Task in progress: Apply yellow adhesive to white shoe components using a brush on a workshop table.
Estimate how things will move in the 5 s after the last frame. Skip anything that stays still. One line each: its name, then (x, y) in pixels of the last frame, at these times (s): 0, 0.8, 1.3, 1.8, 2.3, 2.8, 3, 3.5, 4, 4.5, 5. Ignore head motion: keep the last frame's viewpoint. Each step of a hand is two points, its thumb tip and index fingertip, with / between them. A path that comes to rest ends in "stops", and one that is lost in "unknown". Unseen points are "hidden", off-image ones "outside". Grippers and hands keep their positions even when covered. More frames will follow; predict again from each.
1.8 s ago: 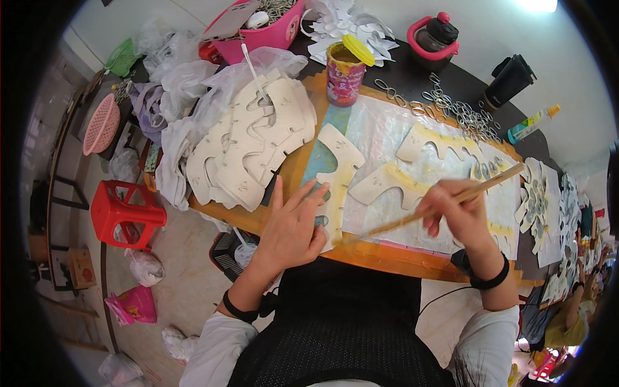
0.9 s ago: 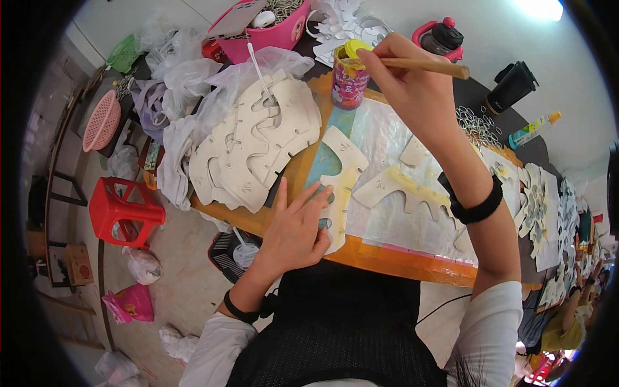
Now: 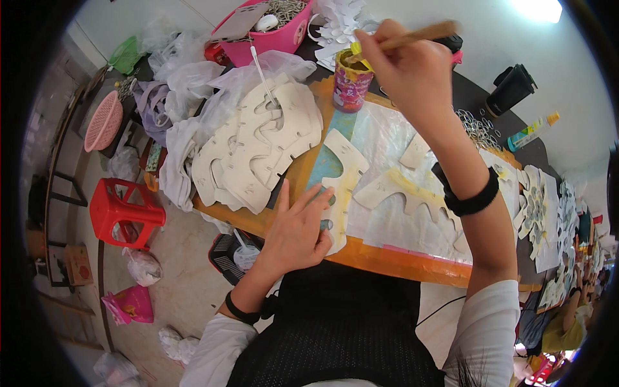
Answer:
wooden glue brush: (401, 42) (440, 210) (430, 212) (428, 220) (427, 226) (431, 234) (430, 240) (428, 234) (428, 243) (428, 239) (433, 226)
right hand: (358, 35)/(377, 44) (479, 169)/(469, 169) (444, 205)/(436, 205) (437, 208)/(428, 210) (437, 214)/(426, 219) (442, 221)/(432, 226) (438, 224)/(430, 230) (433, 221)/(425, 228) (432, 232)/(426, 237) (433, 228)/(427, 233) (440, 219)/(435, 220)

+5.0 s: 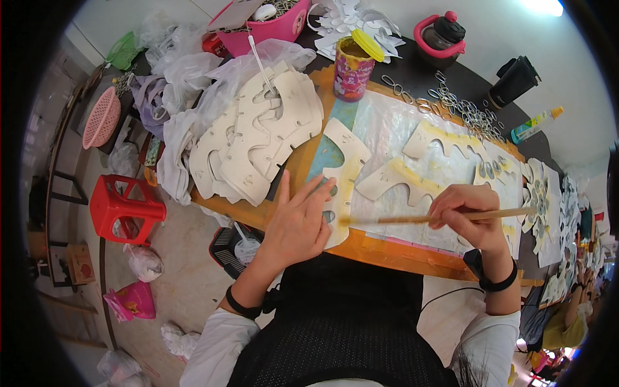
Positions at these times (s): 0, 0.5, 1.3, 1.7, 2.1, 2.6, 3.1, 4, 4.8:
wooden glue brush: (437, 219) (436, 196) (439, 188) (440, 179) (446, 184) (435, 191) (444, 174) (400, 68) (453, 160)
right hand: (444, 211)/(439, 213) (439, 200)/(437, 194) (444, 196)/(444, 195) (447, 186)/(448, 181) (448, 186)/(448, 182) (438, 185)/(437, 182) (442, 171)/(442, 170) (374, 56)/(391, 56) (473, 145)/(478, 149)

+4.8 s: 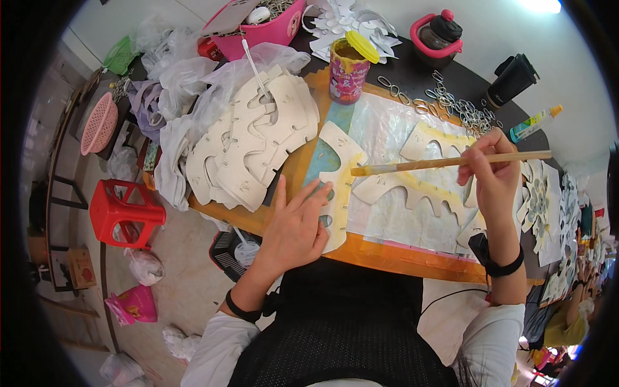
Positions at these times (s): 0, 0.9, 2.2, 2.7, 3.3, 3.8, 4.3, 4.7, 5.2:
wooden glue brush: (452, 162) (440, 170) (438, 167) (446, 169) (433, 194) (438, 180) (438, 188) (428, 213) (419, 243)
left hand: (318, 221)/(327, 189) (318, 220)/(328, 187) (310, 166)/(332, 148) (310, 169)/(333, 149) (310, 168)/(332, 149) (312, 165)/(331, 148) (312, 165)/(330, 148) (312, 165)/(330, 147) (308, 160)/(327, 141)
right hand: (472, 146)/(477, 150) (441, 171)/(441, 165) (433, 165)/(436, 163) (446, 163)/(446, 165) (440, 185)/(438, 184) (441, 177)/(439, 178) (441, 186)/(439, 190) (438, 203)/(436, 207) (424, 232)/(423, 233)

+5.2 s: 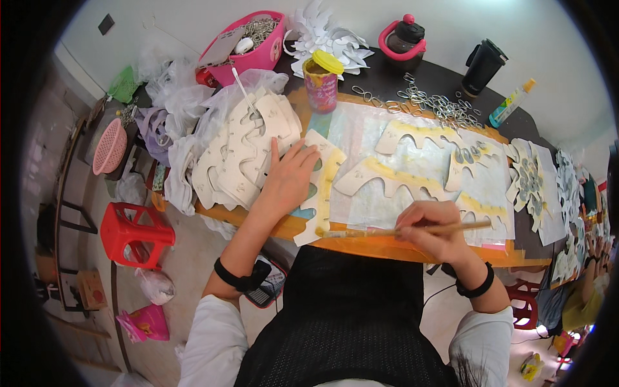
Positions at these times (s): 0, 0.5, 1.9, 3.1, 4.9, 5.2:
wooden glue brush: (406, 231) (399, 232) (416, 246) (400, 63) (392, 84) (355, 66)
white scalloped shoe piece: (323, 184) (322, 182) (333, 139) (347, 119) stops
white scalloped shoe piece: hidden hidden hidden (246, 148) (227, 106) (176, 68)
left hand: (302, 170)/(318, 151) (300, 167)/(316, 148) (333, 98)/(335, 95) (251, 215)/(251, 176) (227, 84)/(213, 79) (150, 93)/(143, 88)
right hand: (409, 220)/(409, 222) (401, 226)/(402, 228) (438, 246)/(433, 244) (375, 58)/(377, 58) (368, 68)/(364, 71) (332, 61)/(339, 65)

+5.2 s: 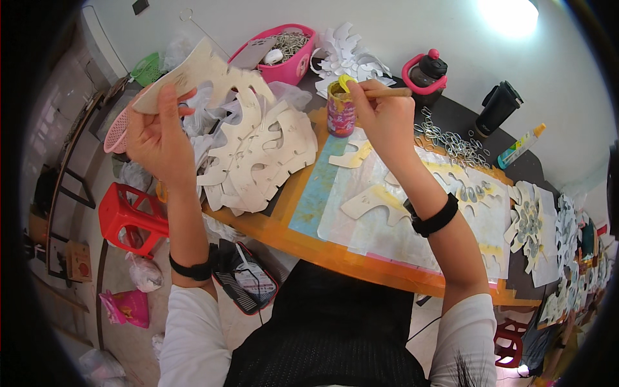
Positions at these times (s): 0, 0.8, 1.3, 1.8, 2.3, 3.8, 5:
wooden glue brush: (375, 94) (441, 203) (408, 218) (402, 227) (407, 222) (413, 242) (412, 211)
white scalloped shoe piece: (203, 66) (326, 208) (329, 215) (333, 212) (333, 213) (330, 213) (330, 205)
left hand: (175, 86)/(168, 79) (309, 175)/(301, 150) (319, 218)/(320, 194) (330, 223)/(325, 191) (331, 237)/(325, 198) (317, 235)/(320, 211) (322, 262)/(318, 251)
right hand: (354, 85)/(361, 90) (491, 177)/(479, 190) (435, 208)/(414, 208) (413, 218)/(400, 214) (402, 221)/(404, 212) (420, 234)/(411, 237) (414, 205)/(408, 205)

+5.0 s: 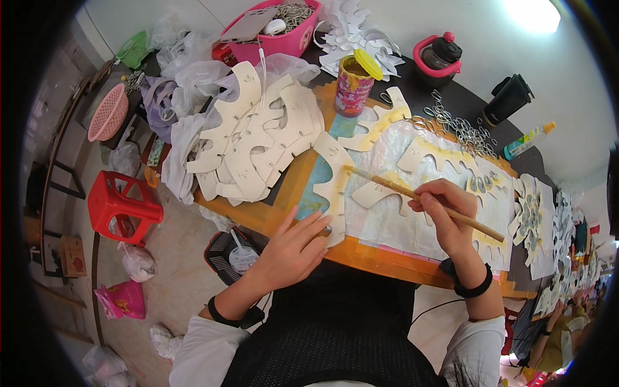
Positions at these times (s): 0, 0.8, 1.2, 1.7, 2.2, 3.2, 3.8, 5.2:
wooden glue brush: (424, 199) (427, 203) (428, 230) (449, 156) (419, 78) (448, 199) (427, 215) (422, 236)
left hand: (326, 250)/(321, 238) (330, 248)/(327, 231) (326, 249)/(321, 231) (324, 243)/(320, 224) stops
right hand: (426, 194)/(419, 193) (429, 211)/(423, 207) (424, 227)/(417, 227) (472, 137)/(469, 137) (372, 56)/(406, 72) (494, 156)/(486, 178) (443, 206)/(432, 210) (434, 232)/(424, 234)

